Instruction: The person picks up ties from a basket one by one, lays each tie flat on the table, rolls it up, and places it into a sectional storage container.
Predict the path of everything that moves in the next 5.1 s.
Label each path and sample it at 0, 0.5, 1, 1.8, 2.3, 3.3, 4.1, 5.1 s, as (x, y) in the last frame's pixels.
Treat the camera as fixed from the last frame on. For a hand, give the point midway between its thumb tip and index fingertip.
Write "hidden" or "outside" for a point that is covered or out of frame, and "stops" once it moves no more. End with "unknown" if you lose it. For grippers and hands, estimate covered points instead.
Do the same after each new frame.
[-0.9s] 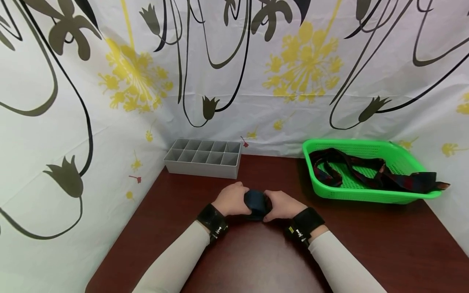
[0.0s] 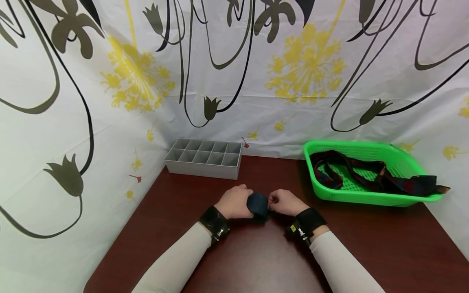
dark teal tie: (258, 206) (257, 206) (256, 203) (256, 206) (257, 204) (257, 203) (254, 193) (255, 192)
left hand: (257, 208) (256, 206) (253, 205) (254, 209) (255, 209) (255, 208) (257, 192) (258, 192)
right hand: (271, 209) (271, 210) (274, 210) (269, 210) (267, 211) (264, 208) (263, 200) (262, 196)

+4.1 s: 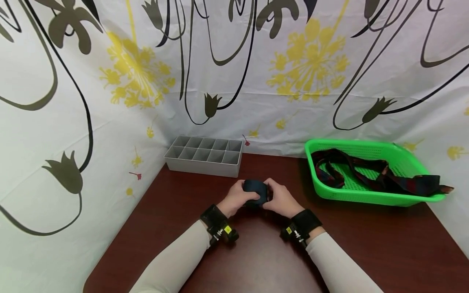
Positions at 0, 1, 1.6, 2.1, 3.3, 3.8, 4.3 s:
dark teal tie: (255, 192) (255, 191) (202, 160) (172, 148) (181, 148) (180, 151) (180, 152)
left hand: (257, 190) (259, 190) (200, 156) (167, 146) (178, 153) stops

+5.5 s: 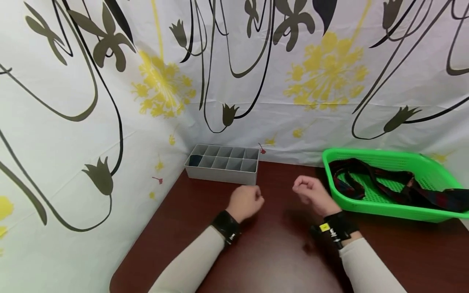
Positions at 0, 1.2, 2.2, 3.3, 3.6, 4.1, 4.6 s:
red and navy striped tie: (385, 188) (380, 186) (369, 180) (327, 168) (318, 169) (313, 166) (311, 175)
left hand: (261, 197) (333, 194) (321, 181) (242, 152) (230, 153) (221, 153) (204, 165)
right hand: (300, 190) (354, 185) (328, 183) (357, 171) (371, 171) (399, 166) (410, 174)

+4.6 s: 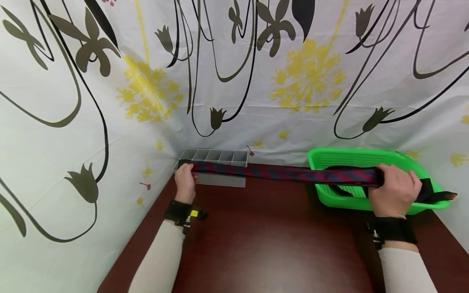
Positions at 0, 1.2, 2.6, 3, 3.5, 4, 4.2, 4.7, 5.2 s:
red and navy striped tie: (297, 174) (280, 226) (287, 226) (287, 223) (292, 223) stops
left hand: (192, 168) (170, 198) (180, 203) (182, 204) (187, 204) (188, 202) (191, 203) stops
right hand: (386, 169) (345, 228) unknown

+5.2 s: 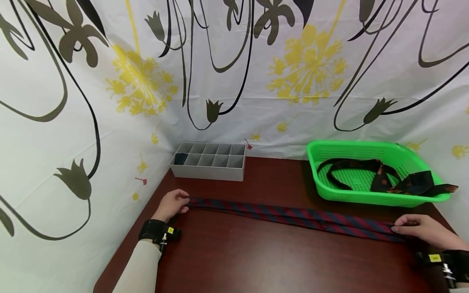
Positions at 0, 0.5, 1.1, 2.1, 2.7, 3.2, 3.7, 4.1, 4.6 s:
left hand: (190, 199) (190, 198) (191, 194) (191, 202) (190, 201) (191, 202) (192, 200) (194, 194) (246, 192)
right hand: (398, 230) (400, 231) (402, 223) (374, 225) (384, 224) (406, 226) (411, 228) (406, 219) (314, 195)

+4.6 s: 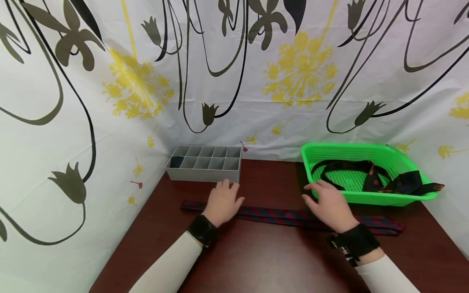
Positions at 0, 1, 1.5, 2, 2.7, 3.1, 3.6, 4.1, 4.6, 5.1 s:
red and navy striped tie: (292, 217) (294, 218) (295, 217) (294, 218) (295, 219) (297, 219) (298, 219) (300, 220) stops
left hand: (242, 193) (207, 195) (194, 203) (193, 203) (194, 194) (199, 200) (201, 204) (200, 201) (211, 204) (214, 205)
right hand: (308, 195) (234, 204) (217, 208) (210, 210) (208, 212) (208, 212) (212, 209) (213, 211) (218, 210) (221, 206)

